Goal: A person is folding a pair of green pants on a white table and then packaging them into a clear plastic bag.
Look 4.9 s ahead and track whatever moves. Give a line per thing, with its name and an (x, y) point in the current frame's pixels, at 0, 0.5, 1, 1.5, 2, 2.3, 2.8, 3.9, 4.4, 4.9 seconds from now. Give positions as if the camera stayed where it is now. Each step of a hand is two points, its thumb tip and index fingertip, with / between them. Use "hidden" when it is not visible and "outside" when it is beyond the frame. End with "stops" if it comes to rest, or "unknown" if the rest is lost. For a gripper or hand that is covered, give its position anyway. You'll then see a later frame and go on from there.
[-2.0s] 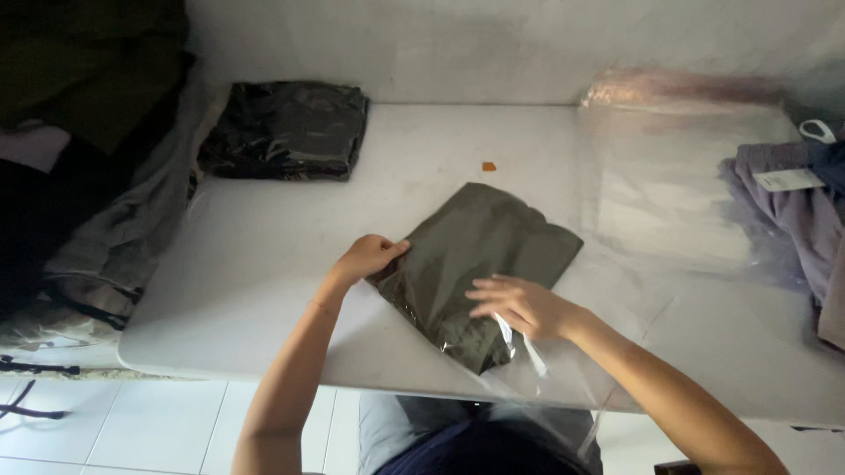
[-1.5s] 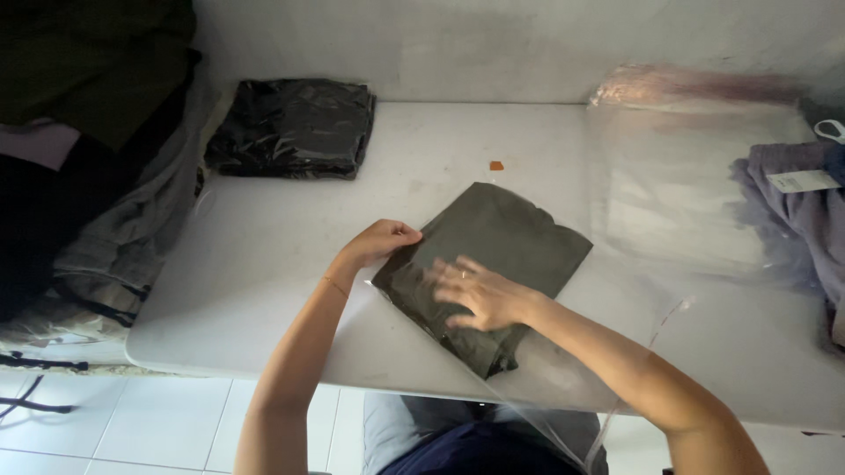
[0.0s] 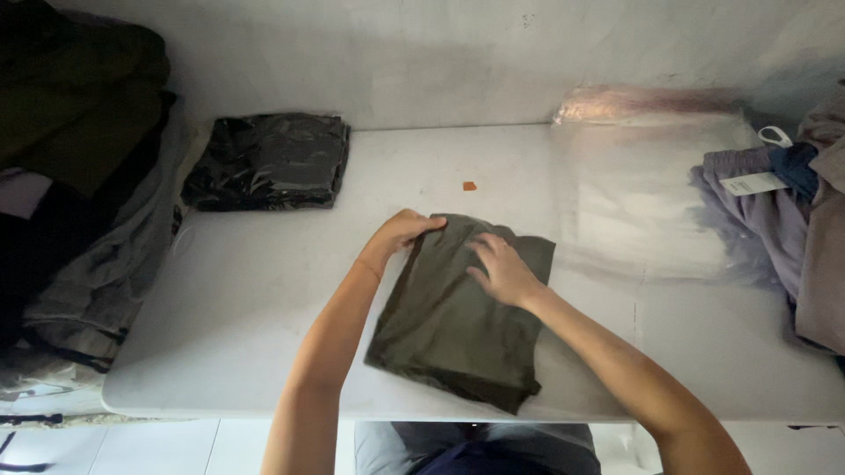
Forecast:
folded green pants: (462, 310) (465, 312) (469, 315) (470, 316) (470, 320) (467, 326) (460, 329) (450, 339) (459, 336) (464, 331)
clear plastic bag: (502, 319) (502, 320) (506, 319) (507, 321) (506, 323) (506, 330) (500, 334) (493, 340) (502, 341) (504, 340)
left hand: (446, 219)/(433, 231) (450, 227)/(437, 225) (448, 226)/(440, 227) (449, 232)/(442, 221) (442, 232)/(436, 224) (430, 218)/(440, 221) (430, 220)/(443, 220) (435, 247)/(435, 236) (438, 246)/(433, 234) (432, 226)/(414, 192)
right hand: (466, 268)/(468, 245) (469, 282)/(478, 241) (514, 263)/(548, 242) (504, 261)/(536, 241) (504, 272)/(532, 248) (512, 304)/(523, 298) (489, 261)/(475, 257) (500, 351)/(470, 305) (524, 291)/(518, 273) (561, 329)/(547, 297)

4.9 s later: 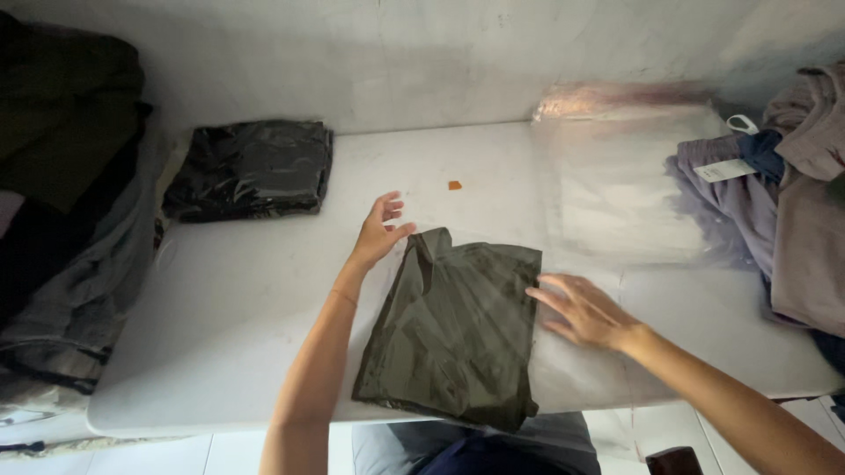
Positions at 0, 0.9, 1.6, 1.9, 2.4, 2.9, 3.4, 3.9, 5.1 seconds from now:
folded green pants: (452, 330) (455, 309) (432, 261) (432, 260) (439, 256) (439, 258) (445, 263) stops
clear plastic bag: (491, 336) (495, 334) (420, 305) (421, 302) (410, 283) (415, 284) stops
left hand: (415, 228)/(395, 196) (443, 239)/(435, 238) (380, 245)/(397, 224) (413, 270)/(393, 243) (446, 305)/(440, 286) (507, 329)/(505, 284) (318, 345)/(313, 329) (311, 335)/(342, 345) (486, 289)/(495, 278)
right hand: (545, 322)/(530, 291) (575, 351)/(555, 312) (541, 234)/(526, 210) (517, 226)/(505, 216) (548, 293)/(544, 290) (528, 301)/(513, 280) (544, 286)/(536, 268) (547, 267)/(543, 258) (550, 270)/(545, 263)

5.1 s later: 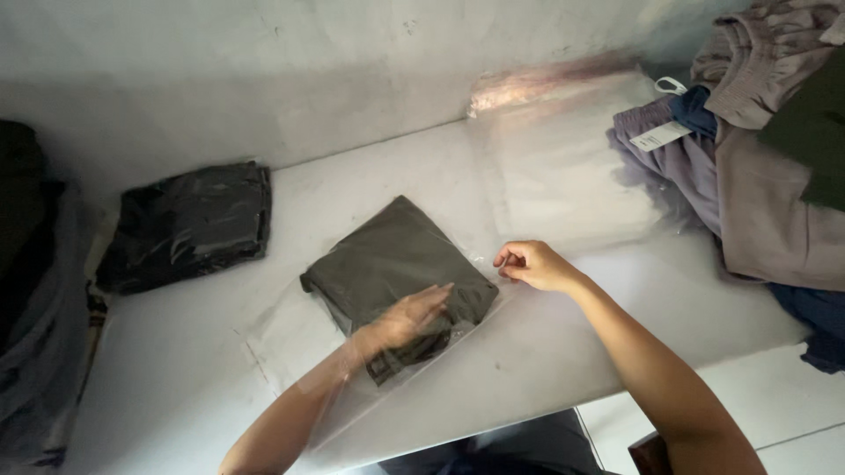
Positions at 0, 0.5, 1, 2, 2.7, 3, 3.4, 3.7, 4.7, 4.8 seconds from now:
clear plastic bag: (375, 314) (376, 316) (377, 318) (376, 325) (388, 324) stops
left hand: (442, 308)/(448, 294) (467, 320)/(475, 282) (477, 326)/(486, 299) (466, 320)/(478, 310) (483, 318)/(500, 297) (493, 304)/(500, 280) (408, 350)/(418, 319) (456, 382)/(473, 342) (442, 348)/(458, 319) (441, 342)/(460, 318)
right hand: (505, 273)/(499, 267) (502, 277)/(500, 273) (500, 279)/(496, 275) (509, 277)/(506, 270) (511, 266)/(505, 259) (485, 292)/(483, 271) (478, 318)/(476, 309) (512, 254)/(514, 245) (420, 438)/(418, 430) (421, 439)/(417, 430)

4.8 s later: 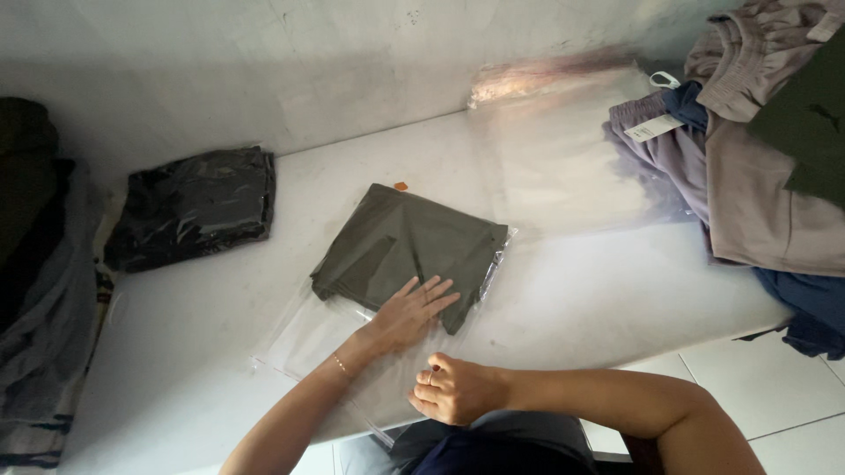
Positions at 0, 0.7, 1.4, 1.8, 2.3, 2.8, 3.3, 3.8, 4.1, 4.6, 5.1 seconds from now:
folded green pants: (409, 259) (408, 259) (408, 258) (414, 261) (413, 268) (438, 294) (456, 305) (453, 300) stops
clear plastic bag: (385, 298) (387, 305) (384, 296) (389, 301) (385, 302) (376, 312) (418, 318) stops
left hand: (438, 319)/(457, 296) (360, 306)/(355, 275) (250, 376)/(263, 368) (335, 315)/(332, 298) (345, 417)/(360, 408) (176, 296)/(205, 293) (280, 315)/(276, 318) (319, 333)/(324, 320) (353, 320)/(357, 304) (382, 327)/(392, 298) (394, 352)/(419, 330)
right hand: (418, 400)/(414, 393) (493, 235)/(493, 235) (505, 239)/(498, 241) (522, 246)/(498, 236) (519, 257)/(494, 258) (496, 157)/(501, 164) (482, 216)/(488, 204) (487, 241)/(485, 228) (486, 240)/(485, 229) (489, 243)/(490, 228) (479, 274)/(471, 238)

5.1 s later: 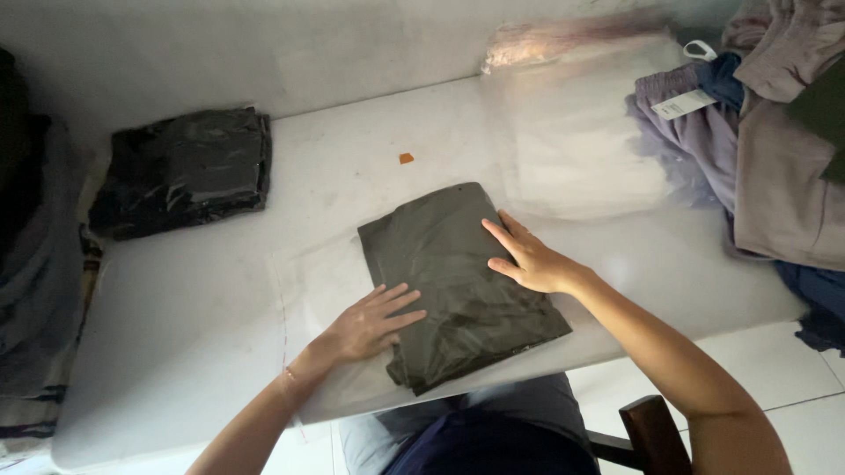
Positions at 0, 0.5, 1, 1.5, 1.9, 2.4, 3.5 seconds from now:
folded green pants: (457, 286) (457, 283) (451, 273) (450, 262) (451, 261) (417, 268) (417, 267)
clear plastic bag: (417, 301) (420, 301) (416, 294) (416, 287) (418, 289) (410, 318) (433, 307)
left hand: (396, 336)/(423, 315) (393, 361)/(407, 333) (403, 348)/(422, 320) (410, 357)/(433, 323) (309, 439)/(329, 414) (379, 253)/(385, 224) (304, 230)/(301, 229)
right hand: (490, 260)/(483, 221) (495, 259)/(486, 223) (491, 285)/(488, 241) (492, 268)/(491, 225) (465, 269)/(472, 228) (399, 260)/(396, 226) (463, 202)/(471, 188)

